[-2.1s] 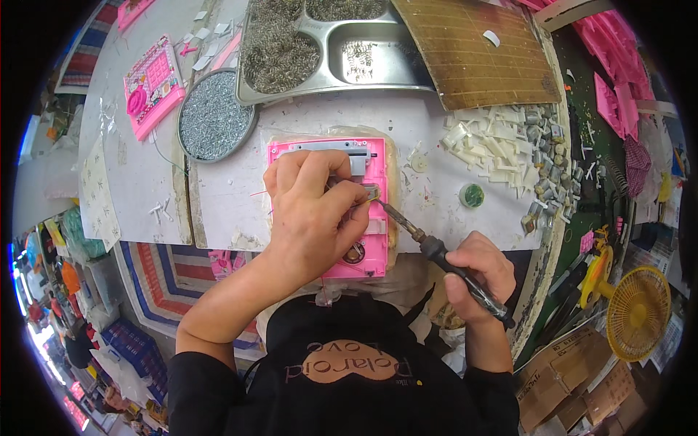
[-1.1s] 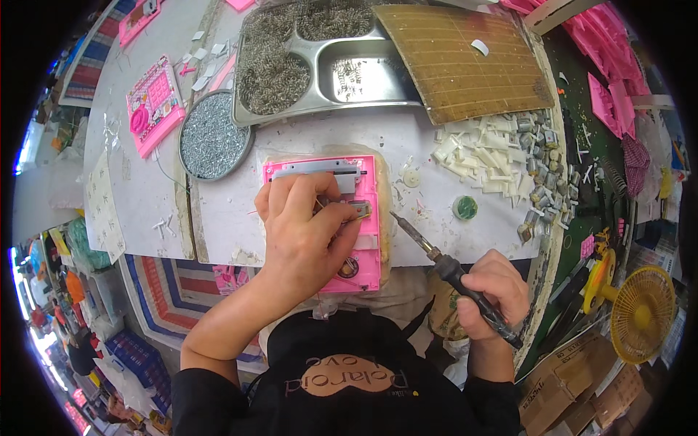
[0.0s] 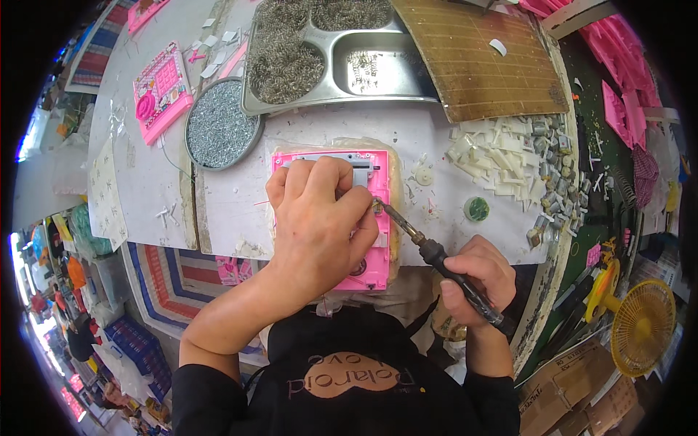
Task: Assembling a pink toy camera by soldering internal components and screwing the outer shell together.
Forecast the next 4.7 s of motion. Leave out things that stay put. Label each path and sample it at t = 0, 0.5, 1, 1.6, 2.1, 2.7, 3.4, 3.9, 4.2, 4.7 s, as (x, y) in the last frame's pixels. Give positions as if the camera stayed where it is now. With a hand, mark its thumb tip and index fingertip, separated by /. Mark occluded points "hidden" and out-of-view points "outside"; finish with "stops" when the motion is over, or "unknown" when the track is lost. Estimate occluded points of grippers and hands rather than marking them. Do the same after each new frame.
black soldering iron: (438, 258) (448, 262) (457, 263) (466, 235) (347, 153) (375, 144) (361, 192) (437, 234) (410, 256) (397, 254)
left hand: (363, 214)/(362, 209) (363, 214)/(362, 207) (360, 217)/(357, 195) (308, 196)/(310, 185) (324, 198)/(327, 191) (322, 197)/(319, 190) (317, 199)/(314, 198) (330, 199)/(323, 200) stops
right hand: (439, 278)/(449, 260) (449, 282)/(461, 265) (457, 282)/(471, 264) (466, 272)/(484, 236) (343, 199)/(336, 150) (362, 193)/(365, 136) (354, 223)/(345, 197) (424, 258)/(443, 237) (409, 275)/(416, 262) (398, 269)/(396, 260)

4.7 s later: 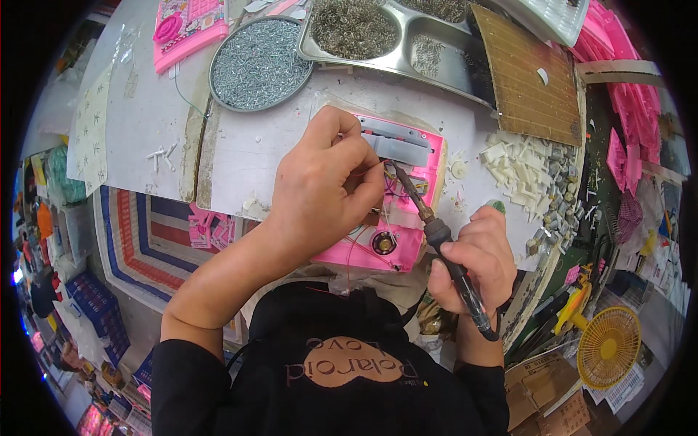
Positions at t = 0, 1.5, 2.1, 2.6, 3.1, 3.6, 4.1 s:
black soldering iron: (441, 239) (446, 231) (447, 225) (450, 223) (455, 231) (473, 244) (475, 247)
thin red and blue wires: (382, 162) (369, 167) (375, 164) (375, 164) (373, 165) stops
right hand: (433, 254)/(445, 244) (446, 244)/(452, 234) (444, 239)/(453, 228) (442, 241)/(456, 224) (449, 248)/(464, 231) (466, 262)/(485, 245) (470, 264)/(487, 248)

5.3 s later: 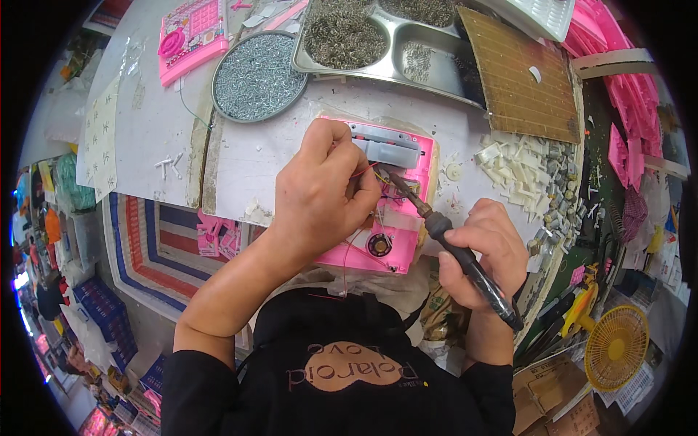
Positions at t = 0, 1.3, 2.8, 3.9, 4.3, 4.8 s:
black soldering iron: (444, 233) (453, 238) (435, 231) (473, 248) (478, 248) (491, 249)
right hand: (441, 247)/(452, 232) (449, 253)/(464, 237) (433, 245)/(441, 234) (465, 264)/(483, 248) (471, 261)/(489, 247) (482, 263)/(502, 251)

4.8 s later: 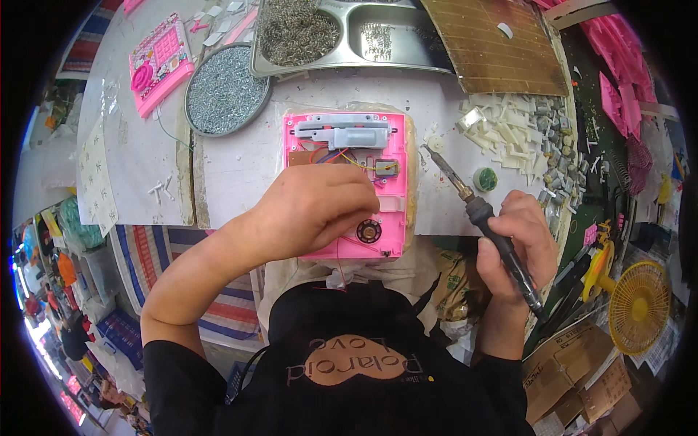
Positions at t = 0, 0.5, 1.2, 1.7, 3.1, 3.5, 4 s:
black soldering iron: (483, 219) (453, 254) (443, 253) (440, 250) (449, 256) stops
left hand: (358, 217)/(367, 208) (356, 220)/(363, 209) (354, 223)/(363, 212) (354, 223)/(364, 210) (355, 227)/(366, 218) (352, 229)/(364, 219) (349, 234)/(362, 219)
right hand: (478, 235)/(495, 219) (463, 274)/(465, 254) (451, 269)/(452, 251) (447, 268)/(448, 250) (457, 274)/(461, 256) (452, 272)/(455, 255) (451, 272)/(452, 254)

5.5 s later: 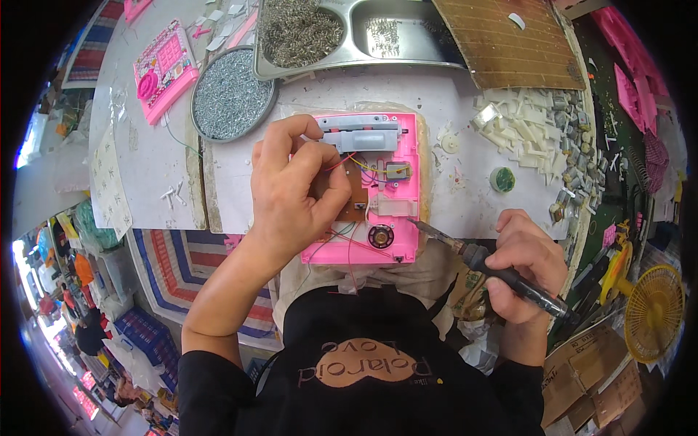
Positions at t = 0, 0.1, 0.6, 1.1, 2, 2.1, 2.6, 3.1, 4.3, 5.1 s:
black soldering iron: (481, 261) (482, 261) (503, 260) (521, 264) hidden hidden hidden hidden hidden hidden
left hand: (329, 166)/(328, 159) (331, 167)/(328, 159) (348, 206)/(315, 217) (341, 205)/(305, 232) (332, 216)/(327, 201) (340, 221)/(344, 205) (368, 194)/(382, 168) (375, 197)/(390, 172) (343, 292)/(324, 274) (308, 264)/(302, 254)
right hand: (485, 280)/(492, 260) (486, 281)/(494, 259) (507, 283)/(518, 260) (524, 285)/(535, 263) (649, 200)/(645, 194) (642, 206)/(637, 195) (405, 175)/(421, 172) (415, 173)/(428, 172) (343, 263)/(335, 252) (326, 274)/(323, 256)

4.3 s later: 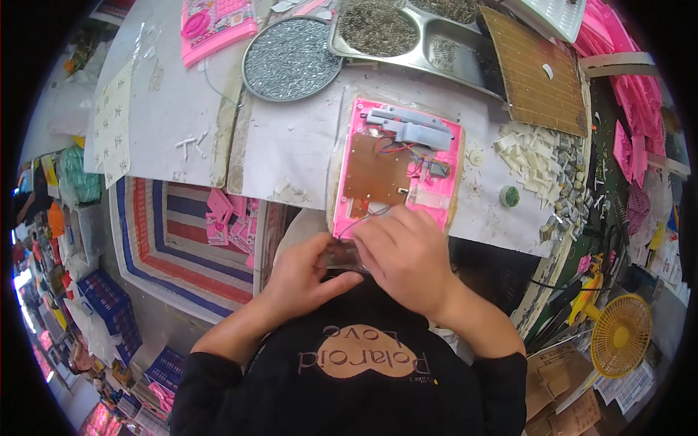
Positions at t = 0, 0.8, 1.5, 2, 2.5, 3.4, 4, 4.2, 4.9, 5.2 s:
pink plastic back cover: hidden hidden hidden hidden (604, 151) (334, 54) (331, 81) (315, 86) (312, 96) (312, 102)
left hand: (355, 274)/(337, 254) (322, 243)/(324, 230) (340, 239)/(339, 228) (356, 235)/(356, 221) (353, 244)/(352, 221) (282, 100)/(298, 85) (301, 133)/(308, 114) (286, 136)/(295, 117) (285, 140)/(294, 124) (285, 142)/(296, 128)
right hand: (366, 244)/(365, 231) (349, 253)/(352, 233) (597, 117)/(600, 116) (590, 117)/(591, 111) (620, 269)/(627, 241) (415, 179)/(434, 161) (408, 216)/(420, 204) (408, 224)/(426, 216) (412, 231)/(421, 225) (412, 226)/(421, 218)

